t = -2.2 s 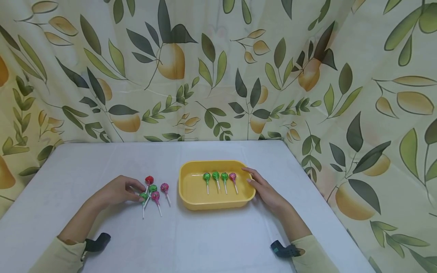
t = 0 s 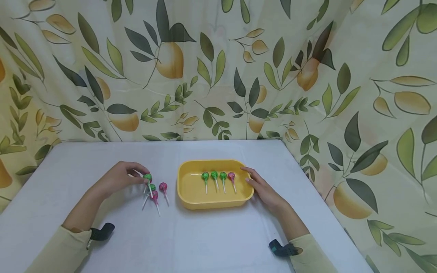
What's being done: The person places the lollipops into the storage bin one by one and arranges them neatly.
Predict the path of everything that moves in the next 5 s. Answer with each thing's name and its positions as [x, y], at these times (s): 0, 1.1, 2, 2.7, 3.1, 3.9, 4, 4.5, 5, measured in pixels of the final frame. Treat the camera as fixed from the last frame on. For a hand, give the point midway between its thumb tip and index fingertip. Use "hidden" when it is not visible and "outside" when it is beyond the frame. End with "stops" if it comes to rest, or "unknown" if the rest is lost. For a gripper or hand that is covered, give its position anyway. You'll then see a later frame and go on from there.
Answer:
green lollipop: [148, 182] [166, 172] [185, 170] [193, 173] [197, 175] [197, 177] stops
left hand: [157, 178] [175, 169] [194, 168] [201, 169] [205, 171] [207, 172] [206, 172] [202, 172] [203, 174]

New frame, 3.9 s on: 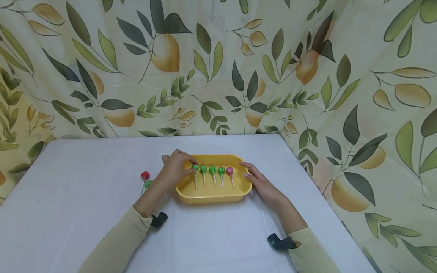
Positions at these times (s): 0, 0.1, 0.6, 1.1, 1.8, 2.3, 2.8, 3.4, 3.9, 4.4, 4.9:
left hand: [205, 167] [204, 167] [201, 167] [201, 170] [202, 170] [202, 169] [202, 169] [202, 168] [200, 169] [197, 164] [190, 162]

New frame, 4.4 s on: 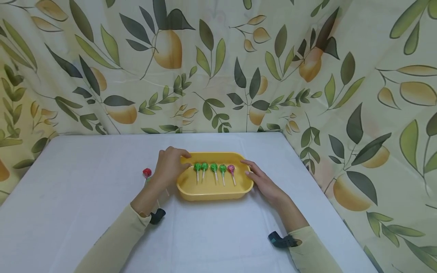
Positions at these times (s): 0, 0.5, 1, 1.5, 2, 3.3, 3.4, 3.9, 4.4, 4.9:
red lollipop: [147, 175] [147, 175] [147, 175] [147, 175] [147, 175] [146, 175] [146, 176] [147, 171] [157, 165] [167, 161]
left hand: [199, 161] [192, 160] [182, 163] [164, 167] [156, 168] [156, 173] [156, 173] [158, 167] [167, 161] [177, 157]

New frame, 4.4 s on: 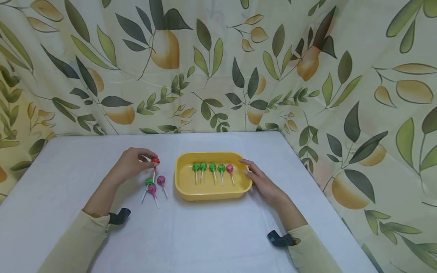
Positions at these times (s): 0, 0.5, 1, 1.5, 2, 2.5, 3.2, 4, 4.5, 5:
red lollipop: [155, 165] [165, 161] [175, 161] [183, 162] [186, 165] [186, 167] stops
left hand: [166, 162] [176, 157] [185, 157] [194, 158] [196, 161] [196, 163] stops

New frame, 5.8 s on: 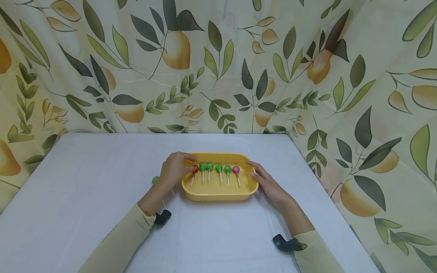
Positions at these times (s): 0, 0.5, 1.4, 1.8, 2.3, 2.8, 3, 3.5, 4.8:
left hand: [204, 165] [205, 165] [202, 161] [198, 160] [185, 163] [175, 169] [170, 172] [165, 179] [164, 182]

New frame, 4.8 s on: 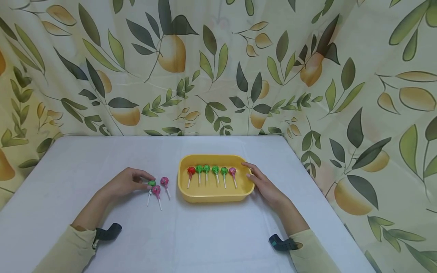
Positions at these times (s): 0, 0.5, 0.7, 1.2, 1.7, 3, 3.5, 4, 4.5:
green lollipop: [152, 187] [151, 187] [150, 187] [150, 186] [147, 181] [177, 165] [187, 165] [195, 164] [205, 166]
left hand: [160, 184] [160, 184] [160, 184] [159, 183] [157, 178] [185, 162] [195, 162] [204, 162] [214, 163]

